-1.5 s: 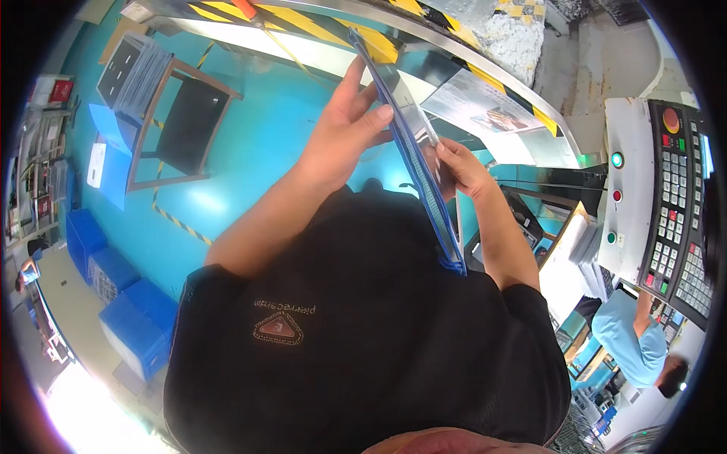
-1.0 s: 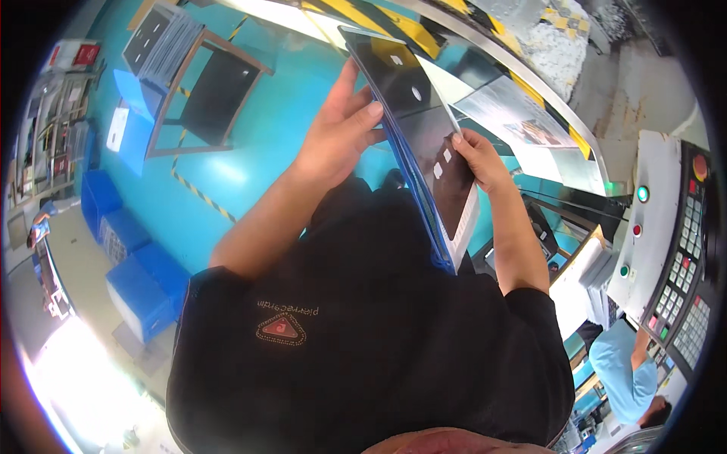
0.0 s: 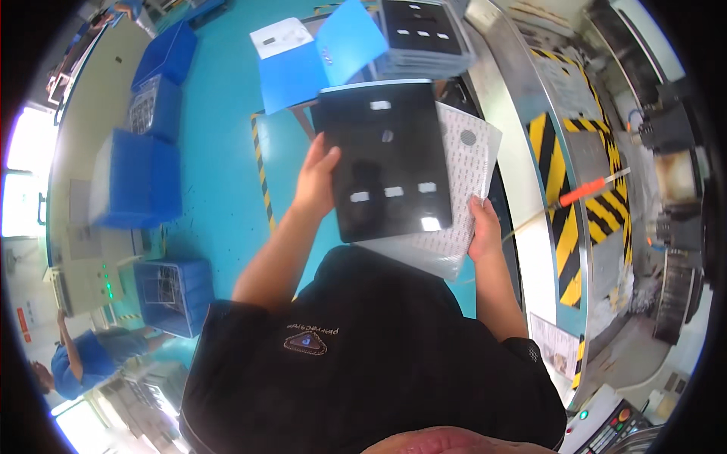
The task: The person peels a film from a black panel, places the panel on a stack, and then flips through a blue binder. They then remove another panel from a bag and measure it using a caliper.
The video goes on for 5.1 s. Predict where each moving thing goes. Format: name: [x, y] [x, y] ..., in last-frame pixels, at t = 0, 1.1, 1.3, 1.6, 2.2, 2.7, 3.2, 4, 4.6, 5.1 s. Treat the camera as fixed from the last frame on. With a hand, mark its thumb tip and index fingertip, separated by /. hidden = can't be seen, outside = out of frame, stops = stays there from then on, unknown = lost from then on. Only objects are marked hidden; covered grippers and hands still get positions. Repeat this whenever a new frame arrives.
black glossy panel: [385, 160] [288, 96] [262, 49] [262, 49] [262, 49] [262, 49] [262, 49] [262, 49] [262, 49] [277, 76]
clear mesh pouch with blue zipper: [454, 193] [388, 44] [377, 45] [326, 29] [365, 45] [366, 50] [368, 54] [369, 56] [359, 48] [352, 44]
left hand: [335, 152]/[332, 132] [269, 114]/[257, 114] [290, 59]/[292, 60] [307, 20]/[316, 15] [321, 75]/[318, 70] [322, 63]/[322, 66] [329, 76]/[329, 78] [338, 95]/[341, 79] [296, 96]/[283, 80] [275, 109]/[276, 110]
right hand: [475, 197]/[467, 187] [416, 39]/[399, 43] [404, 36]/[399, 38] [362, 35]/[381, 28] [375, 32]/[377, 34] [377, 33]/[380, 35] [378, 38]/[383, 41] [381, 40]/[393, 35] [370, 36]/[380, 26] [360, 32]/[369, 25]

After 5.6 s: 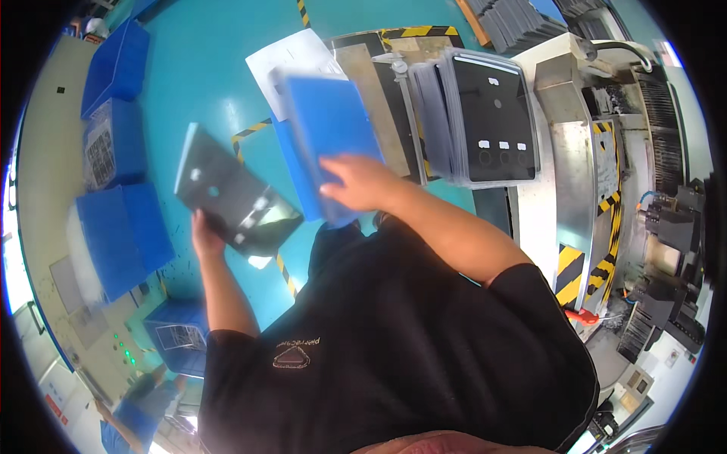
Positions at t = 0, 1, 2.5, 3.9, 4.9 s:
black glossy panel: [235, 195] [302, 179] [466, 96] [461, 153] [508, 110]
clear mesh pouch with blue zipper: [284, 96] [311, 124] stops
metal dial caliper: [409, 113] [399, 117] [476, 131] [539, 160] [543, 89]
left hand: [203, 207]/[205, 202] [279, 189]/[271, 175] [419, 178]/[428, 154] [322, 167]/[293, 152] [321, 180]/[302, 161]
right hand: [341, 173]/[341, 150] [405, 125]/[409, 128] [450, 132]/[473, 153] [524, 157]/[531, 166] [546, 88]/[541, 97]

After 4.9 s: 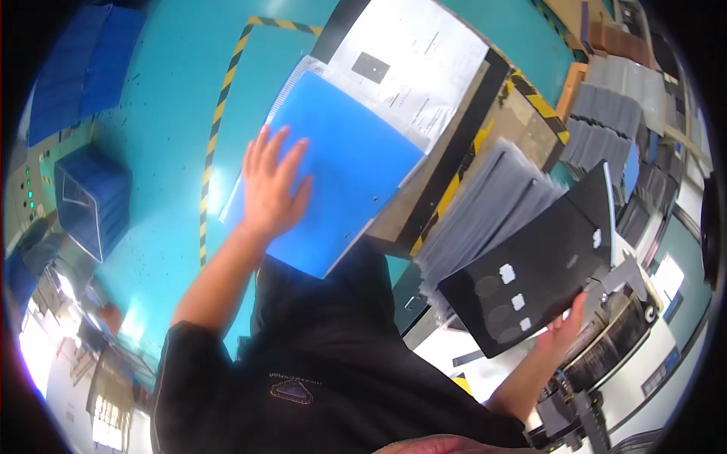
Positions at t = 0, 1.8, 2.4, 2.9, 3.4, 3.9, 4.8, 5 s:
black glossy panel: [540, 263] [555, 260] [554, 258] [556, 261] [552, 256] [553, 254] [552, 249] [551, 249]
metal dial caliper: [585, 302] [588, 252] stops
left hand: [301, 174]/[295, 137] [327, 175]/[325, 141] unknown
right hand: [585, 292]/[573, 290] [599, 234]/[587, 238] [598, 234]/[585, 238] [600, 236]/[588, 244] [597, 230]/[585, 242] [598, 233]/[586, 245] [597, 231]/[586, 249] [597, 231]/[587, 255]

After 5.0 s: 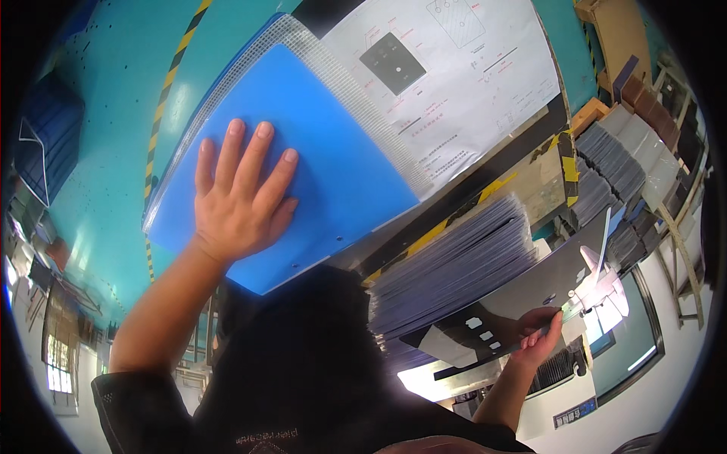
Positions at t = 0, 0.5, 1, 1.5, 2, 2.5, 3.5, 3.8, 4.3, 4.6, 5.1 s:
black glossy panel: [515, 306] [514, 307] [511, 302] [490, 272] [421, 412] [396, 423] [390, 419] [388, 429] [395, 404] [395, 422] [376, 453]
metal dial caliper: [545, 328] [544, 328] [544, 328] [550, 314] [455, 432] outside [435, 390] [425, 394] [403, 402] [406, 416] [402, 448]
right hand: [565, 313]/[546, 332] [563, 316]/[548, 320] [560, 314]/[546, 317] [546, 304]/[542, 300] [456, 436]/[446, 425] outside [420, 397]/[409, 386] [402, 388]/[423, 385] [398, 395]/[424, 398] [398, 418]/[420, 427] [395, 451]/outside

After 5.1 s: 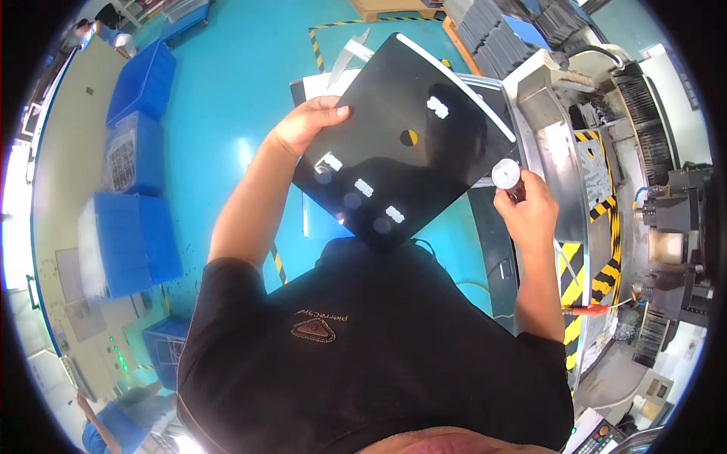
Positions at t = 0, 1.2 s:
black glossy panel: [398, 150] [377, 150]
left hand: [346, 108]/[358, 110] [328, 113]/[333, 76]
right hand: [503, 189]/[515, 169] [488, 192]/[501, 170]

